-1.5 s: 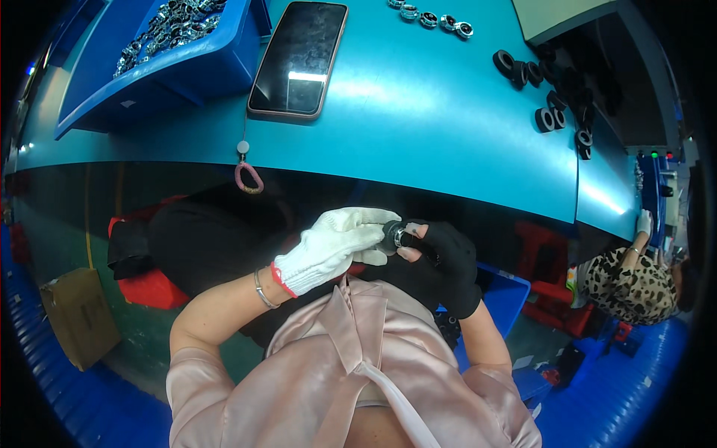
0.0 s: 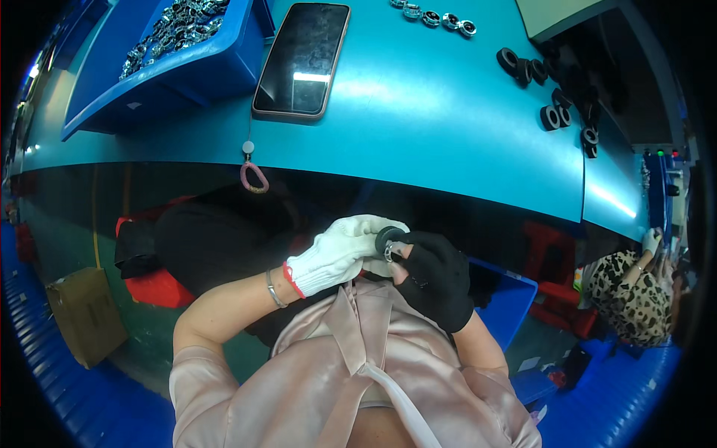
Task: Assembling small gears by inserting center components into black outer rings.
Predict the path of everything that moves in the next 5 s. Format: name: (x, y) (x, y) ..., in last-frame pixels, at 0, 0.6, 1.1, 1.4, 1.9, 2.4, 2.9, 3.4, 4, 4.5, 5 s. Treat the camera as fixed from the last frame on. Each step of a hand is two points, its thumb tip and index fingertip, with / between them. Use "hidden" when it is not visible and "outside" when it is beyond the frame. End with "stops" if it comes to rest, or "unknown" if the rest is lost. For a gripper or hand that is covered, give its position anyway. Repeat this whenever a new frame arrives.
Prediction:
black rubber ring: (388, 241) (396, 238) (399, 237) (396, 237) (387, 235) (381, 227) stops
chrome wheel hub: (391, 251) (414, 238) (407, 238) (401, 239) (387, 241) (381, 231) (380, 226) (377, 223) (380, 220) (383, 218) (380, 225)
left hand: (389, 239)/(403, 228) (384, 232)/(395, 224) (384, 228)/(396, 223) (386, 231)/(398, 224) (394, 246)/(389, 221) (384, 237)/(388, 216) (386, 229)/(383, 214) (388, 232)/(389, 222) (387, 243)/(378, 222) (379, 228)/(374, 228) (388, 234)/(384, 227)
right hand: (395, 266)/(398, 249) (418, 251)/(430, 230) (411, 251)/(421, 233) (408, 252)/(416, 235) (392, 252)/(402, 222) (391, 242)/(395, 217) (386, 242)/(385, 209) (376, 244)/(382, 210) (371, 257)/(373, 233) (386, 242)/(390, 208) (379, 245)/(386, 214)

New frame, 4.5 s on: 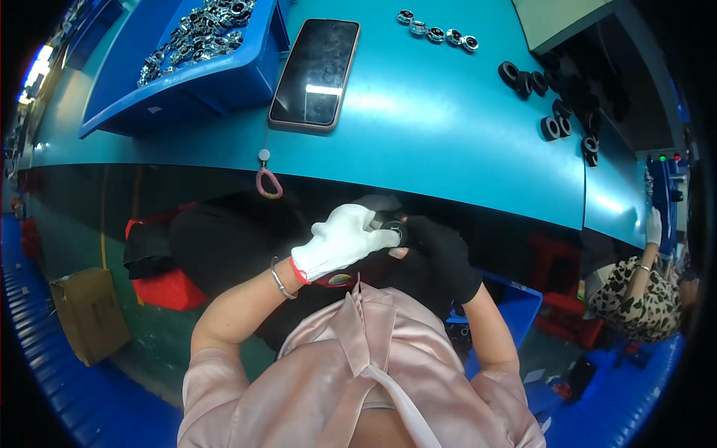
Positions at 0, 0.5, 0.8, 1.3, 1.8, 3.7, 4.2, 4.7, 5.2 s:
chrome wheel hub: (394, 232) (392, 238) (388, 242) (397, 246) (400, 243) hidden hidden hidden hidden
black rubber ring: (524, 84) (524, 84) (524, 84) (524, 84) (524, 84) (524, 84) (498, 146) (436, 214) (421, 220)
left hand: (391, 241)/(385, 242) (400, 246)/(396, 240) (395, 249)/(384, 249) (398, 248)/(397, 238) (397, 243)/(387, 245) (376, 205)/(380, 200) (400, 211)/(406, 205) (422, 210)/(432, 206) (414, 217)/(419, 213)
right hand: (397, 255)/(401, 222) (391, 258)/(398, 228) (387, 259)/(396, 228) (398, 264)/(400, 228) (399, 262)/(404, 223) (504, 160)/(516, 137) (496, 164)/(507, 132) (436, 232)/(446, 194) (489, 77)/(491, 63)

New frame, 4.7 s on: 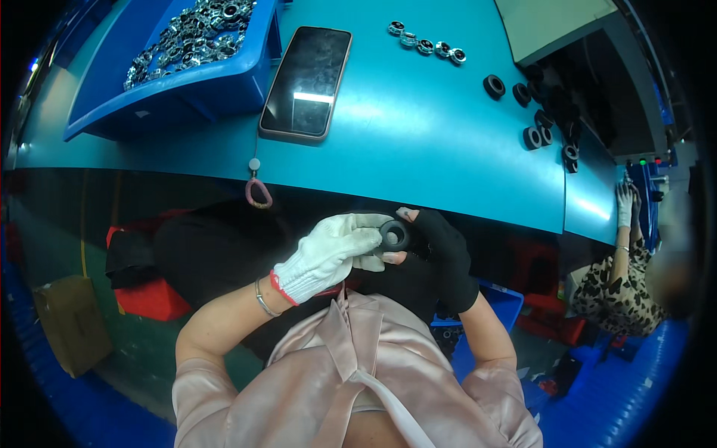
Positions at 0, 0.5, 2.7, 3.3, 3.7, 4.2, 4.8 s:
black rubber ring: (393, 235) (380, 239) (356, 252) (361, 253) (346, 252) (346, 254) (345, 245)
chrome wheel hub: (457, 56) (457, 56) (358, 258) (358, 255) (350, 259) (342, 262) (337, 258)
left hand: (378, 232)/(391, 224) (371, 236)/(379, 230) (346, 248)/(359, 236) (350, 250)/(363, 237) (348, 256)/(358, 241) (355, 271)/(353, 238) (347, 249)/(346, 238)
right hand: (393, 254)/(404, 215) (462, 83)/(465, 67) (369, 268)/(375, 244) (372, 260)/(373, 241) (358, 268)/(356, 242) (358, 269)/(359, 246) (352, 265)/(358, 229)

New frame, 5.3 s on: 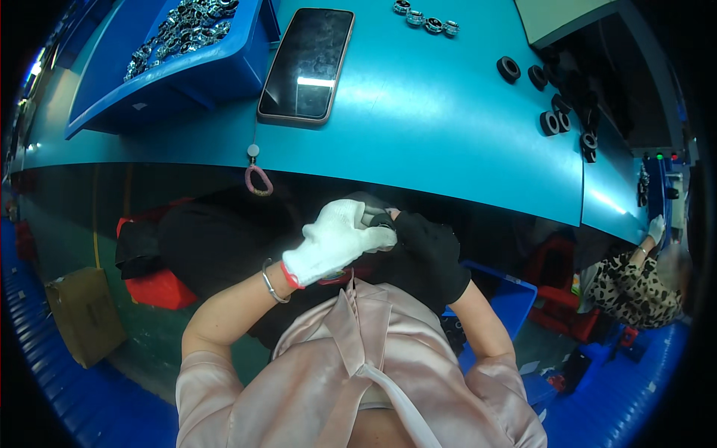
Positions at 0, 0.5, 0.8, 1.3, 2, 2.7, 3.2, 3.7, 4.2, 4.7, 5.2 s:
black rubber ring: (382, 225) (385, 232) (390, 229) (378, 226) (382, 235) (394, 233) (377, 234) (391, 233) (402, 232) (401, 233) hidden
chrome wheel hub: (383, 226) (388, 228) (391, 228) (388, 231) (383, 235) (395, 234) (394, 234) (392, 234) (406, 231) (401, 234) hidden
left hand: (397, 237)/(391, 224) (396, 241)/(385, 210) (398, 240)/(381, 227) (391, 240)/(385, 238) (395, 247)/(383, 239) (393, 247)/(384, 241) (391, 244)/(382, 229) (392, 245)/(381, 238) (385, 226)/(384, 219) (386, 236)/(389, 216) (370, 223)/(367, 199)
right hand: (391, 247)/(390, 213) (392, 248)/(395, 215) (381, 257)/(392, 215) (381, 257)/(385, 220) (379, 256)/(386, 224) (385, 254)/(397, 214) (376, 259)/(386, 220) (383, 254)/(396, 218) (396, 248)/(400, 224) (433, 213)/(401, 240) (544, 131)/(553, 127)

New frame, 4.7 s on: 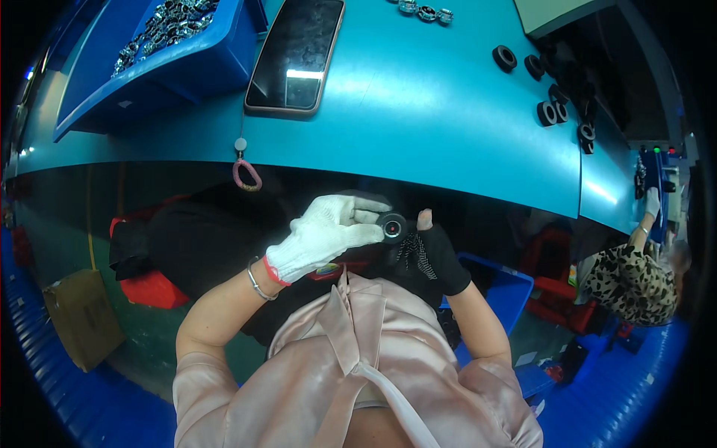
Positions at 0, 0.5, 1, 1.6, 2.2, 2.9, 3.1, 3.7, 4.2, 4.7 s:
black rubber ring: (546, 113) (542, 113) (398, 215) (379, 208) (386, 218) (378, 227) (387, 219) (383, 227) (377, 215) (373, 218)
chrome wheel hub: (445, 17) (445, 17) (445, 17) (453, 38) (447, 75) (385, 230) (392, 224) (384, 221) (379, 219) (376, 219)
left hand: (378, 231)/(380, 210) (360, 218)/(357, 194) (387, 212)/(403, 212) (380, 225)/(385, 215) (379, 227)/(384, 221) (379, 220)/(386, 210) (387, 226)/(395, 213) (387, 235)/(383, 211) (385, 226)/(376, 205) (386, 228)/(383, 225)
right hand: (424, 206)/(392, 235) (537, 121)/(545, 116) (397, 241)/(406, 213) (461, 33)/(459, 29) (451, 90)/(453, 74) (392, 244)/(398, 223) (399, 238)/(404, 218) (391, 241)/(394, 212) (391, 234)/(393, 203) (383, 239)/(384, 206)

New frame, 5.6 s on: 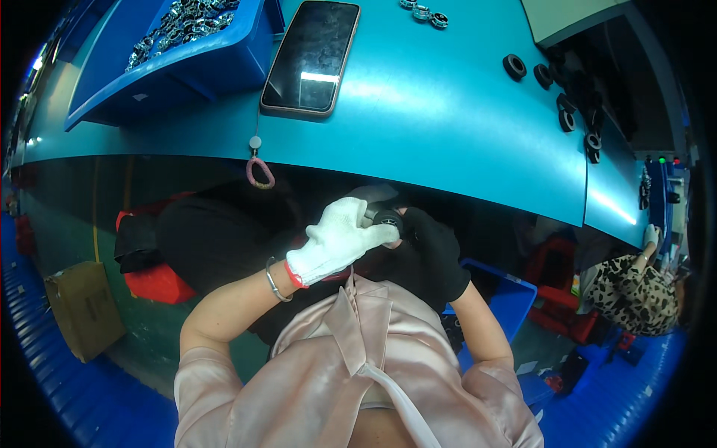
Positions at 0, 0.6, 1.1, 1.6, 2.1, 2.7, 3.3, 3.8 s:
black rubber ring: (388, 223) (390, 227) (385, 227) (380, 224) (385, 230) (387, 232) (403, 232) hidden
chrome wheel hub: (389, 223) (391, 227) (386, 228) hidden hidden hidden (404, 234) hidden
left hand: (394, 235)/(389, 229) (396, 235)/(385, 235) (399, 238)/(387, 238) (387, 243)/(373, 244) (392, 243)/(381, 243) (393, 239)/(379, 244) (397, 240)/(402, 210) (350, 206)/(337, 198)
right hand: (391, 241)/(395, 209) (387, 244)/(394, 210) (385, 246)/(393, 210) (384, 253)/(387, 218) (383, 252)/(391, 222) (382, 253)/(391, 219) (421, 215)/(398, 236) (469, 221)/(464, 219)

